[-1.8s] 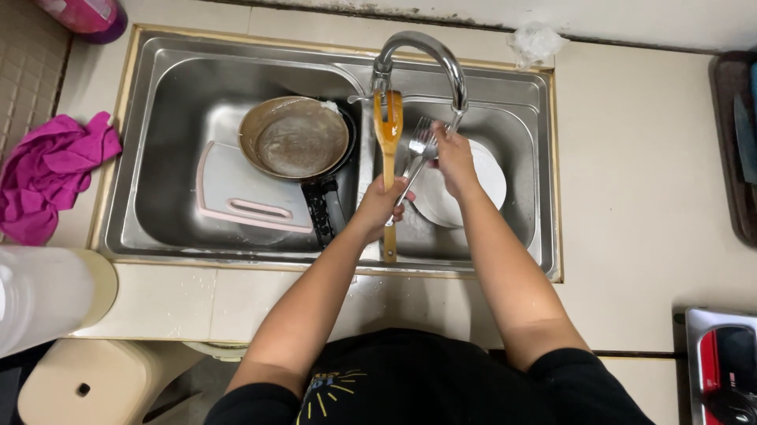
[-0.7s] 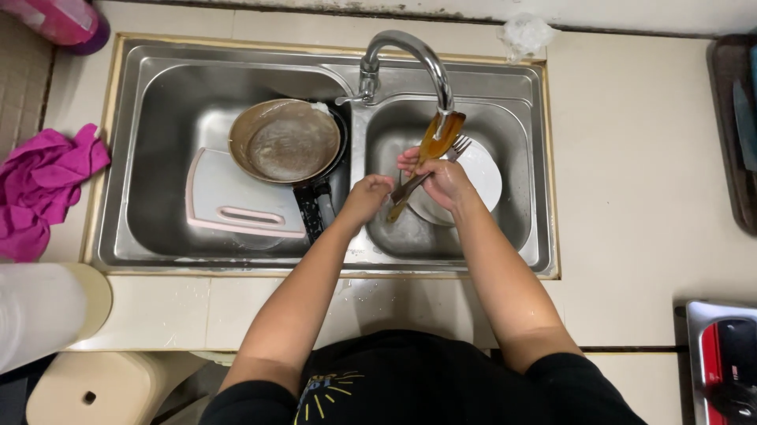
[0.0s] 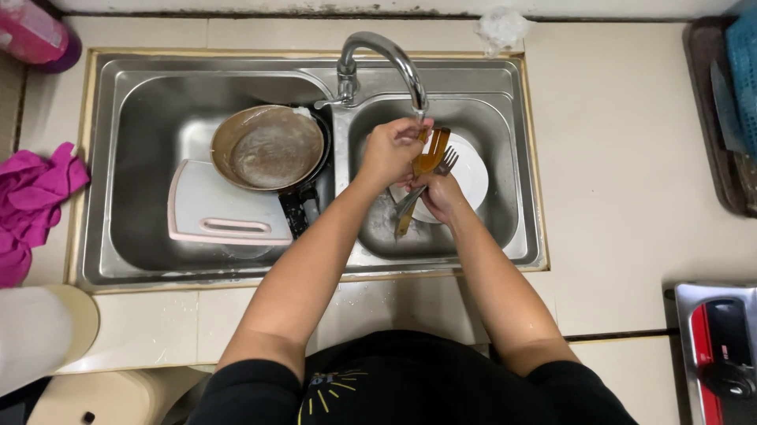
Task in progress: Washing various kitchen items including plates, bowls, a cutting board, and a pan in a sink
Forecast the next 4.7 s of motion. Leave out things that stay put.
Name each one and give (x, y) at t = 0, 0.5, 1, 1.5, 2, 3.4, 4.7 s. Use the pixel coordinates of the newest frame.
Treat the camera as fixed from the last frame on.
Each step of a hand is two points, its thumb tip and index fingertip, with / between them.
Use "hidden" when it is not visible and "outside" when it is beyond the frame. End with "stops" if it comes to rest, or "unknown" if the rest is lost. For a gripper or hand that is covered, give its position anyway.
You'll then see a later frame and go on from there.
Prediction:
wooden slotted spatula: (425, 172) (409, 159) (405, 136) (490, 147) (500, 152) (569, 141) (440, 163)
metal forks: (429, 181) (415, 174) (405, 155) (480, 168) (491, 170) (586, 155) outside
chrome faucet lever: (328, 103) (328, 103) (328, 103) (331, 105) (346, 99) stops
left hand: (426, 144)/(431, 126) (398, 113)/(402, 111) (321, 130)/(326, 127) (316, 108)/(320, 108) (347, 106)/(344, 97) (456, 202)/(452, 149) (408, 165)/(399, 165)
right hand: (408, 184)/(405, 167) (393, 167)/(391, 156) (391, 133)/(386, 123) (470, 155)/(475, 144) (476, 148)/(478, 147) (621, 163)/(563, 136) outside

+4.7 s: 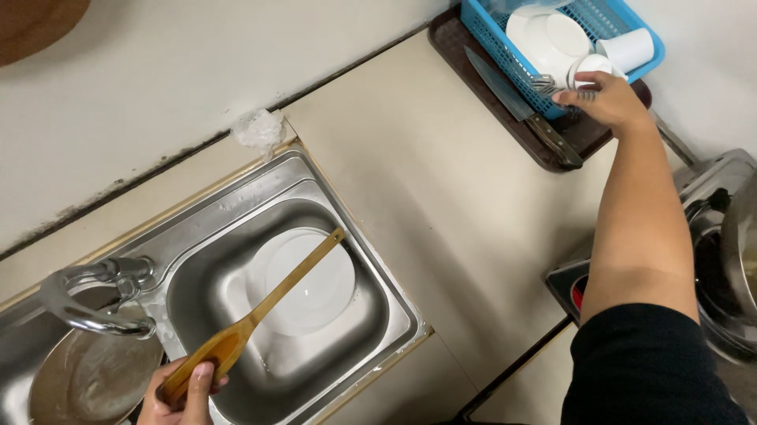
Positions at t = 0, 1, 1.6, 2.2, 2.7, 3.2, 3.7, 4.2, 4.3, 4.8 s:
wooden slotted spatula: (251, 321) (254, 313) (58, 424) outside hidden outside outside hidden hidden hidden
small white plate: (311, 282) (311, 282) (311, 282) (311, 282) (311, 282) (311, 282) (311, 282) (311, 282) (311, 282) (317, 264)
left hand: (204, 362)/(201, 360) (183, 386)/(192, 372) outside outside outside outside outside outside outside outside
right hand: (557, 98)/(575, 81) (329, 312)/(327, 288) outside outside unknown

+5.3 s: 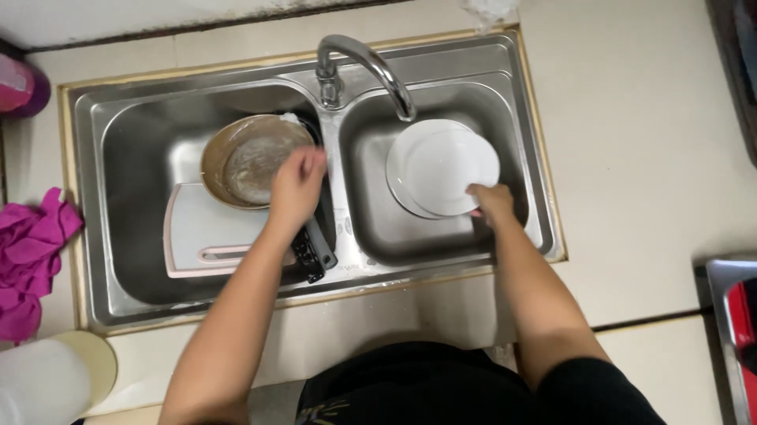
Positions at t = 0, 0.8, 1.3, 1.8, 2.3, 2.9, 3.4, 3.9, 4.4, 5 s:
small white plate: (452, 172) (415, 152) (386, 163) (426, 144) (467, 155) (391, 173) (368, 170) (432, 136) (349, 158) (429, 151)
left hand: (324, 157)/(321, 162) (354, 125)/(354, 118) (423, 139)/(408, 99) (396, 146)/(378, 105) (427, 94)/(443, 116) (363, 168)/(361, 160) (332, 169)/(332, 161) (421, 117)/(410, 119) (298, 166)/(309, 164) (278, 245)/(284, 239)
right hand: (468, 187)/(479, 190) (468, 141)/(448, 149) (441, 139)/(418, 150) (471, 133)/(447, 141) (464, 158)/(463, 155) (449, 149)/(412, 158) (427, 130)/(404, 146) (450, 189)/(470, 144) (382, 161)/(378, 146) (461, 149)/(458, 139)

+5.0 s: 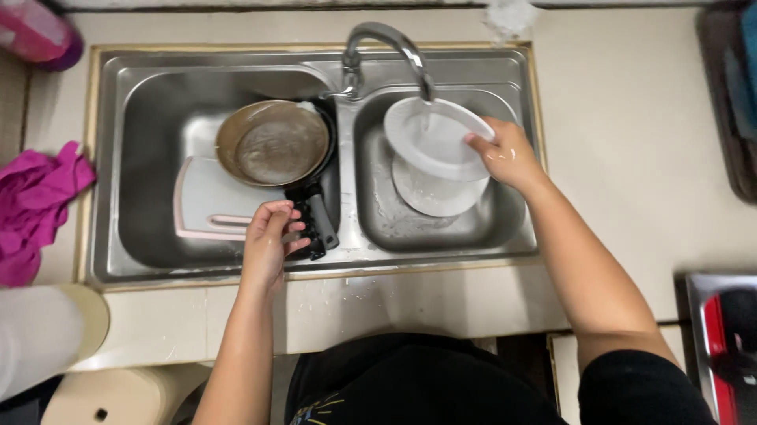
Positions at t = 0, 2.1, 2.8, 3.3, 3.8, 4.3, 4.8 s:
small white plate: (439, 139) outside hidden hidden hidden hidden hidden
deep white rimmed plate: (440, 179) hidden (423, 156) (422, 155) (394, 166) (447, 179) (427, 163)
right hand: (469, 140)/(467, 132) outside (583, 110)/(581, 92) (468, 155)/(471, 133) (439, 167)/(441, 161) (506, 188)/(501, 178) (482, 179)/(462, 183)

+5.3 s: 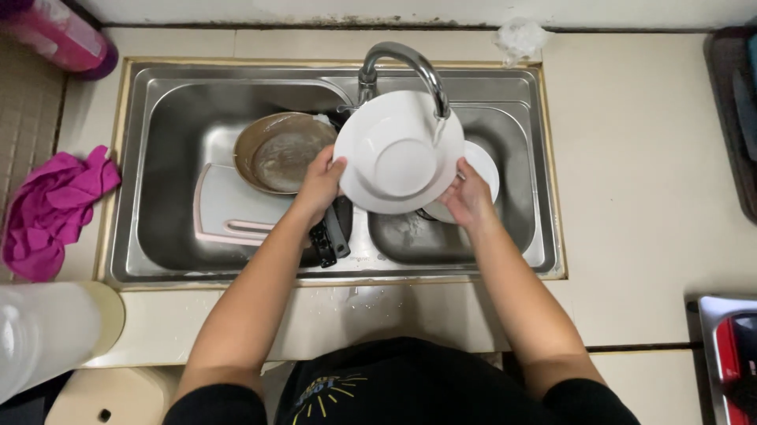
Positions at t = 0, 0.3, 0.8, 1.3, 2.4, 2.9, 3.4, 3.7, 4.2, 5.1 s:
deep white rimmed plate: (399, 152) (438, 154) (471, 177) (671, 123) outside outside outside hidden hidden hidden
round white plate: (471, 177) (471, 177) (471, 177) (471, 177) (453, 182) (452, 181) (451, 180) (460, 163) (434, 165) (440, 180)
left hand: (345, 158)/(350, 148) (407, 141)/(409, 136) (447, 148)/(439, 153) (400, 167)/(400, 171) (405, 184)/(391, 177) unknown
right hand: (461, 159)/(449, 163) (469, 206)/(488, 157) (494, 206)/(494, 173) (721, 167)/(721, 147) outside outside outside outside (472, 164)/(463, 170) (478, 179)/(477, 176)

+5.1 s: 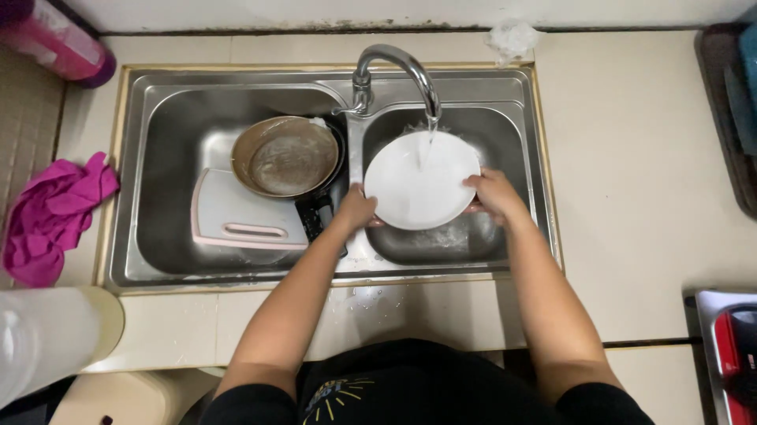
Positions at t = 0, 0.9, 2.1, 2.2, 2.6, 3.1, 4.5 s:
round white plate: (422, 181) (439, 182) (472, 157) (464, 162) (398, 157) (389, 156) (513, 155)
left hand: (377, 197)/(369, 188) (421, 155)/(413, 130) (450, 126)/(439, 130) (462, 134)/(447, 139) (390, 126)/(390, 139) (312, 113)/(318, 119) (445, 187)/(449, 189)
right hand: (461, 179)/(462, 176) (502, 186)/(475, 180) (510, 162)/(510, 170) (505, 160)/(493, 164) (406, 198)/(410, 145) (422, 141)/(422, 145) (541, 206)/(552, 175)

